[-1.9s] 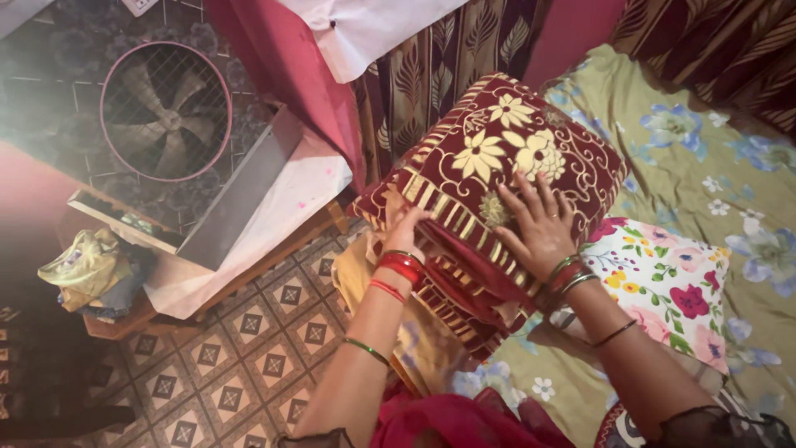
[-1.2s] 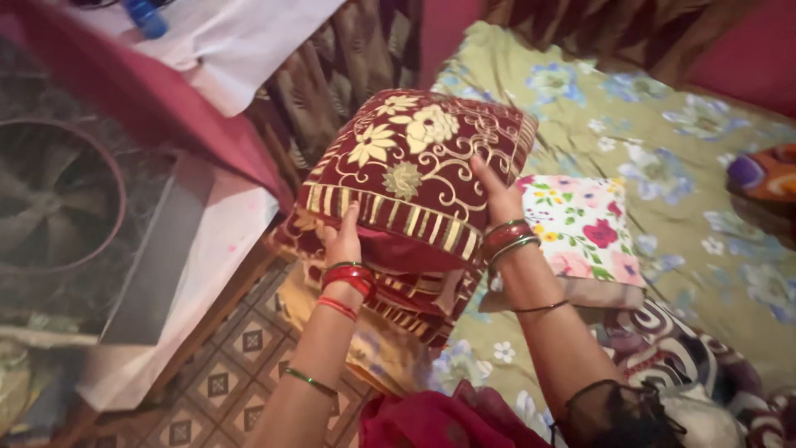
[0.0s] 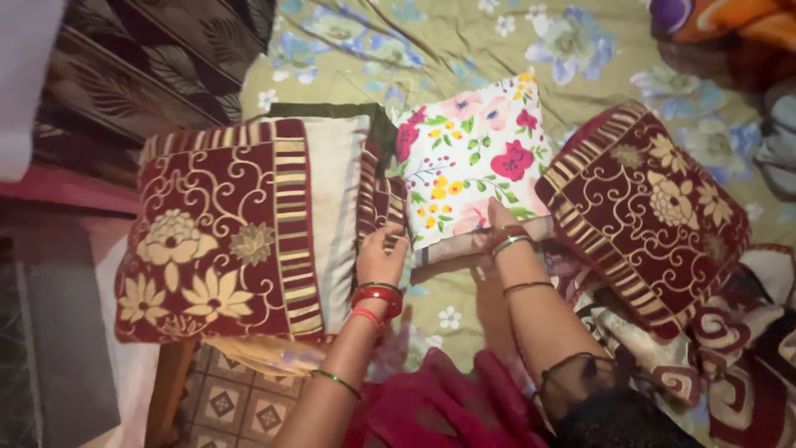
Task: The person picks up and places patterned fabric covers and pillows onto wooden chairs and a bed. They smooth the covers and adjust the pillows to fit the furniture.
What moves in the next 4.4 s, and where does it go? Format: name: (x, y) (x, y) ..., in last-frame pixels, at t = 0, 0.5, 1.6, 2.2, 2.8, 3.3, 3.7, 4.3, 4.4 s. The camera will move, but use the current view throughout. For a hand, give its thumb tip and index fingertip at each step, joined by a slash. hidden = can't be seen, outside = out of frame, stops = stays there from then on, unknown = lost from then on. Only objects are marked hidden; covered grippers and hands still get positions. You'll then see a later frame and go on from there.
white cushion with colorful flowers: (473, 168) (478, 157) (511, 228) (494, 259) (498, 259) (486, 282) (481, 292) (520, 365) (534, 393)
left hand: (405, 237)/(399, 228) (443, 248)/(420, 222) (415, 204)/(417, 196) (422, 192)/(423, 183) (450, 221)/(451, 185) (416, 239)/(419, 209) (384, 267)/(372, 239) (387, 321)/(393, 292) (422, 325)/(418, 301)
right hand: (490, 194)/(484, 204) (492, 201)/(481, 211) (453, 278)/(478, 214) (477, 244)/(484, 218) (457, 221)/(463, 199) (560, 288)/(563, 286) (585, 265)/(576, 273) (634, 297)/(640, 308) (642, 309)/(648, 319)

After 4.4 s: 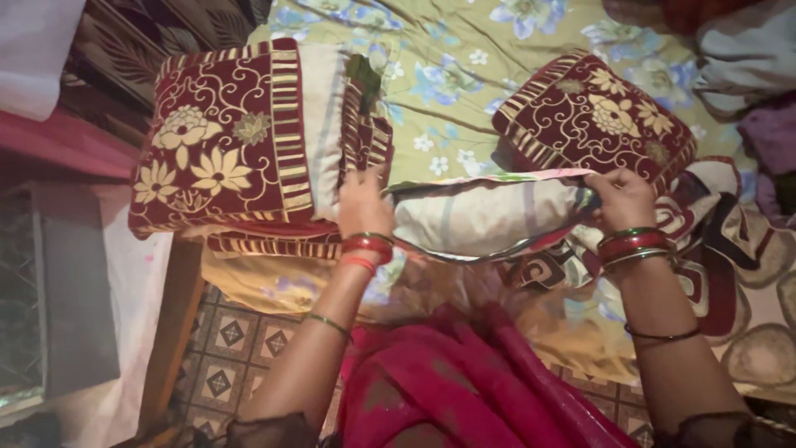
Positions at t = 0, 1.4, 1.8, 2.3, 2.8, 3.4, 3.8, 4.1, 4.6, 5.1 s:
white cushion with colorful flowers: (488, 214) (484, 188) (489, 200) (477, 131) (474, 134) (476, 137) (480, 146) (480, 142) (478, 138) (479, 145)
left hand: (399, 204)/(395, 179) (413, 217)/(393, 190) (378, 90)/(363, 104) (450, 177)/(441, 137) (461, 190)/(458, 125) (463, 133)/(440, 96) (465, 133)/(437, 95) (464, 138)/(418, 113) (442, 175)/(409, 167) (427, 192)/(416, 206)
right hand: (587, 177)/(593, 185) (557, 147)/(555, 156) (569, 118)/(575, 151) (481, 133)/(509, 88) (470, 130)/(469, 103) (481, 93)/(484, 76) (481, 96)/(485, 81) (481, 97)/(487, 82) (477, 181)/(480, 150) (542, 158)/(559, 150)

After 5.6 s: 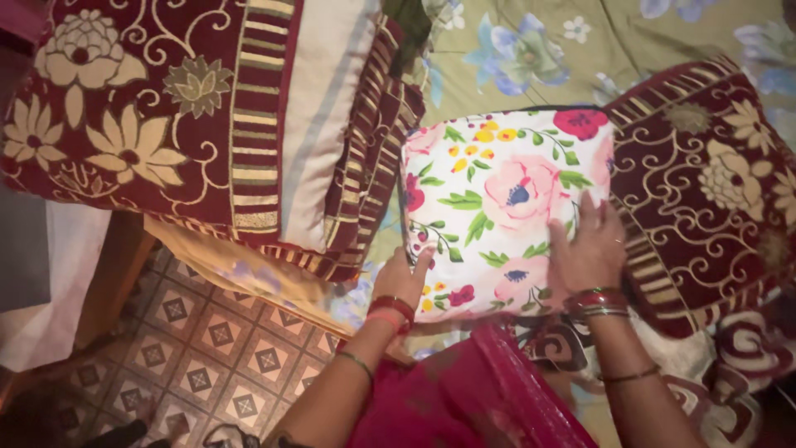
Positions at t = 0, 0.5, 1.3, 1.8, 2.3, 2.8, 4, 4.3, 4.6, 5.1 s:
white cushion with colorful flowers: (507, 212) (506, 213) (425, 253) outside outside outside outside outside outside outside
left hand: (431, 250)/(409, 256) (434, 139)/(414, 144) (406, 276)/(401, 145) outside outside outside outside outside outside outside
right hand: (554, 225)/(596, 196) (543, 180)/(580, 146) (461, 229)/(467, 147) unknown

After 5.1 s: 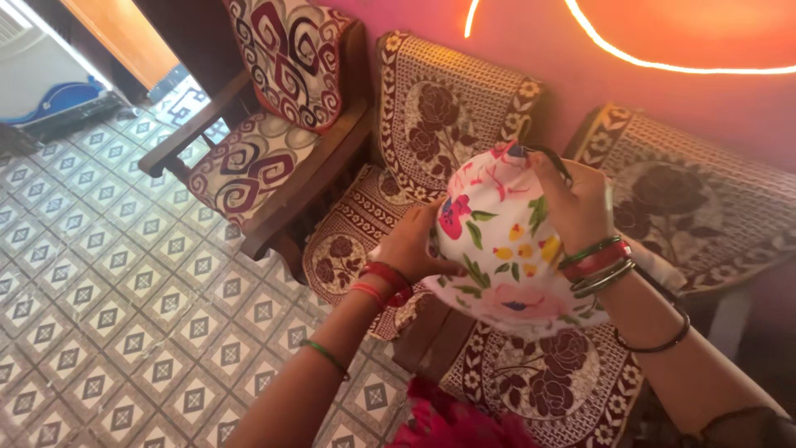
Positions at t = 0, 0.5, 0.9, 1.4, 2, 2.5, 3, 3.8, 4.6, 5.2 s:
white cushion with colorful flowers: (516, 243) (446, 151) (414, 170) (415, 165) (421, 161) (416, 165) (416, 165) (416, 165) (416, 165) hidden
left hand: (461, 275)/(443, 197) (417, 212)/(397, 200) (390, 185)/(379, 186) (384, 178)/(377, 176) (397, 180)/(384, 157) (427, 195)/(412, 163) (443, 243)/(424, 200) (508, 363)/(508, 297) outside unknown
right hand: (536, 157)/(538, 174) (471, 85)/(482, 114) (440, 123)/(437, 132) (430, 145)/(438, 123) (413, 172)/(417, 136) (446, 181)/(463, 140) (586, 221)/(620, 165) (766, 394)/outside unknown

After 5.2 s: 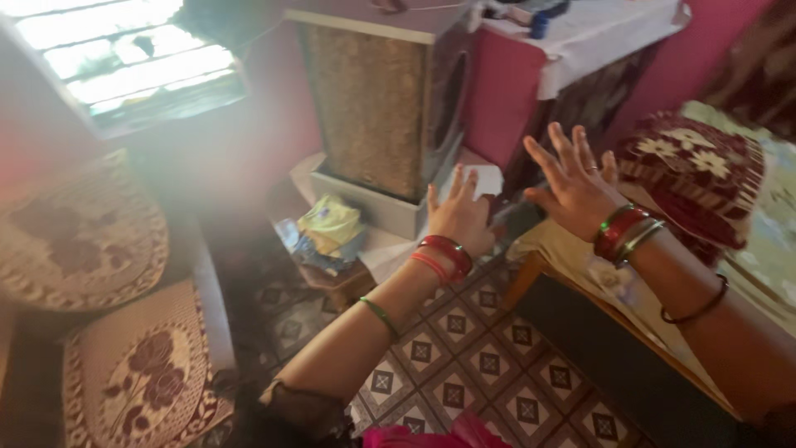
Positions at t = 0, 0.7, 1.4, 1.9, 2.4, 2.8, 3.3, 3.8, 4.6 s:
maroon and gold cushion with cream insert showing: (684, 162) (684, 162) (684, 162) (684, 162) (687, 163) (676, 167) (696, 162) (701, 163) outside
left hand: (499, 233)/(486, 207) (712, 215)/(718, 175) (795, 190)/(788, 159) (764, 168)/(740, 143) (758, 163)/(741, 133) (763, 167)/(742, 138) (761, 173)/(754, 145) (730, 134)/(710, 110) outside
right hand: (526, 195)/(529, 142) outside outside (775, 185)/(773, 182) (753, 164)/(740, 186) (745, 181)/(729, 204) (760, 166)/(742, 173) (766, 169)/(747, 178) outside

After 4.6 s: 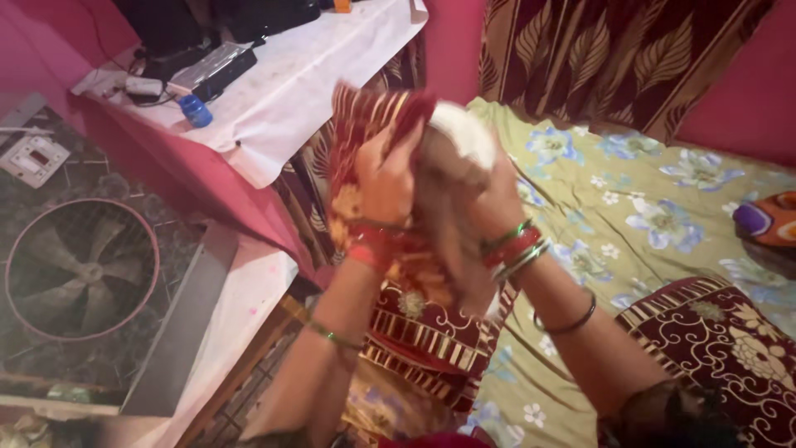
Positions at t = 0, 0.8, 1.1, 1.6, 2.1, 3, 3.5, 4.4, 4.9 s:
maroon and gold cushion with cream insert showing: (410, 193) (439, 249) (427, 237) (428, 235) (429, 237) (429, 236) (422, 236) (437, 242) (438, 245)
left hand: (410, 138)/(422, 121) (362, 307)/(361, 299) (380, 255)/(382, 246) (411, 272)/(402, 256) (434, 274)/(408, 253) (457, 277)/(459, 225) (444, 273)/(455, 241) (373, 246)/(380, 249) (367, 269)/(364, 261)
right hand: (478, 134)/(453, 116) (399, 292)/(388, 272) (407, 226)/(404, 210) (402, 228)/(405, 223) (472, 231)/(474, 221) (506, 234)/(504, 232) (497, 276)/(503, 272) (382, 274)/(384, 235) (382, 297)/(381, 246)

